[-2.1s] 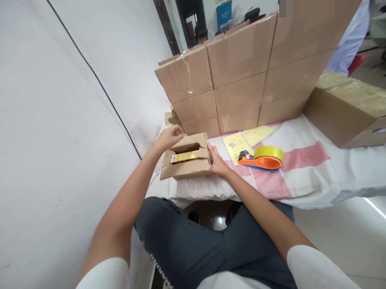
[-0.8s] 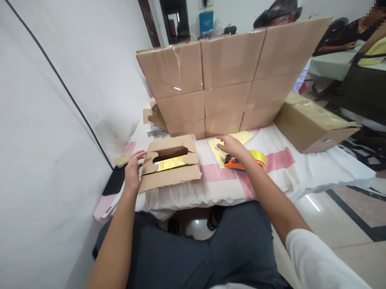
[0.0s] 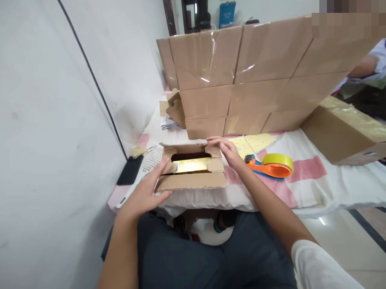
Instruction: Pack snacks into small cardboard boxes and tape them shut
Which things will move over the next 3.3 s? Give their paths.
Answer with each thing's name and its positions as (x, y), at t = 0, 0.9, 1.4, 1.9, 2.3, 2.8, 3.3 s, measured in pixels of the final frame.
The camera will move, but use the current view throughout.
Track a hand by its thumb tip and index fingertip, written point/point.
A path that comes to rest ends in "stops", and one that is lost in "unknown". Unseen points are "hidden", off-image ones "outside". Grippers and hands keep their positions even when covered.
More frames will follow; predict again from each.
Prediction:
small cardboard box with glossy taped flaps: (192, 168) (192, 163) (195, 163) (199, 160) (199, 159) (199, 160) (196, 167)
left hand: (173, 188)/(168, 159) (195, 173)/(197, 163) (221, 173)/(226, 163) (219, 175)/(222, 165) (218, 172)/(223, 156) (223, 172)/(229, 158) (232, 169)/(230, 160)
right hand: (218, 143)/(209, 145) (219, 151)/(213, 147) (223, 148)/(217, 149) (226, 151)/(222, 151) (228, 156)/(221, 153) (254, 179)/(249, 174) (268, 160)/(267, 160)

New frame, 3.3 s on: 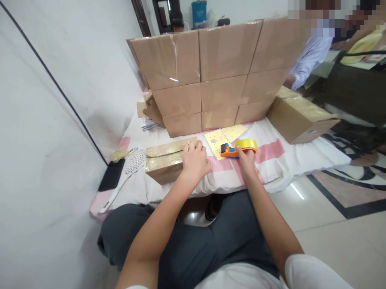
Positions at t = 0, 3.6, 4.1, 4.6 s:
orange and blue tape dispenser with yellow roll: (240, 149) (243, 161) (233, 168) hidden
left hand: (206, 158)/(204, 150) (226, 179)/(224, 187) (224, 190)/(224, 197) (211, 175)/(212, 181)
right hand: (237, 145)/(237, 146) (257, 151)/(250, 157) (243, 151)/(237, 160) unknown

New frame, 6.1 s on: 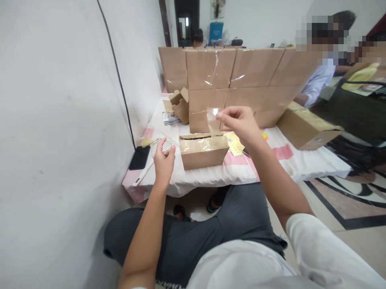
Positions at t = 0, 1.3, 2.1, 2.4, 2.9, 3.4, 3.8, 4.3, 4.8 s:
strip of clear tape: (192, 130) (186, 138) (175, 152) (172, 147) (168, 145) (186, 145) (200, 148) (206, 153) (218, 155)
left hand: (176, 146)/(168, 138) (189, 154)/(189, 151) (190, 166)/(190, 160) (189, 167)/(190, 156) (178, 161)/(178, 151) (187, 146)/(187, 149) (198, 151)/(197, 150) (206, 152)/(204, 155) (217, 155)/(215, 159)
right hand: (217, 113)/(222, 118) (180, 123)/(183, 122) (161, 139)/(159, 139) (156, 133)/(157, 134) (154, 129)/(161, 132) (190, 142)/(193, 148) (202, 146)/(205, 153) (209, 151)/(209, 155) (222, 153)/(223, 157)

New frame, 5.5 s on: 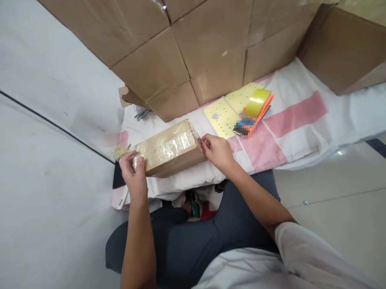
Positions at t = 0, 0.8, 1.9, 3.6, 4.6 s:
right hand: (203, 142)/(201, 143) (204, 142)/(197, 140) (203, 143)/(198, 141) (195, 168)/(195, 136) unknown

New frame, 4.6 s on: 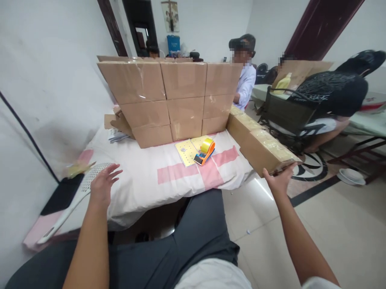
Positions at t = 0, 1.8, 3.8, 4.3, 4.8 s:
small cardboard box with notched flaps: (119, 123) (119, 123) (106, 129) (98, 130) (88, 132)
left hand: (109, 168)/(116, 166) (120, 164)/(125, 164) (97, 138)/(94, 137) unknown

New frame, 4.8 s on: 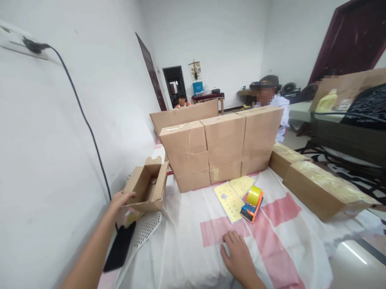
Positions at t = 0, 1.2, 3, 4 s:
small cardboard box with notched flaps: (146, 188) outside (207, 239) (214, 253)
white and brown snack packet: hidden hidden (207, 225) (205, 233)
left hand: (137, 193)/(133, 193) (162, 278)/(172, 249) (190, 227)/(192, 224) (176, 253)/(181, 245)
right hand: (226, 244)/(224, 244) outside/(216, 234) (223, 255)/(223, 232) (226, 259)/(223, 228)

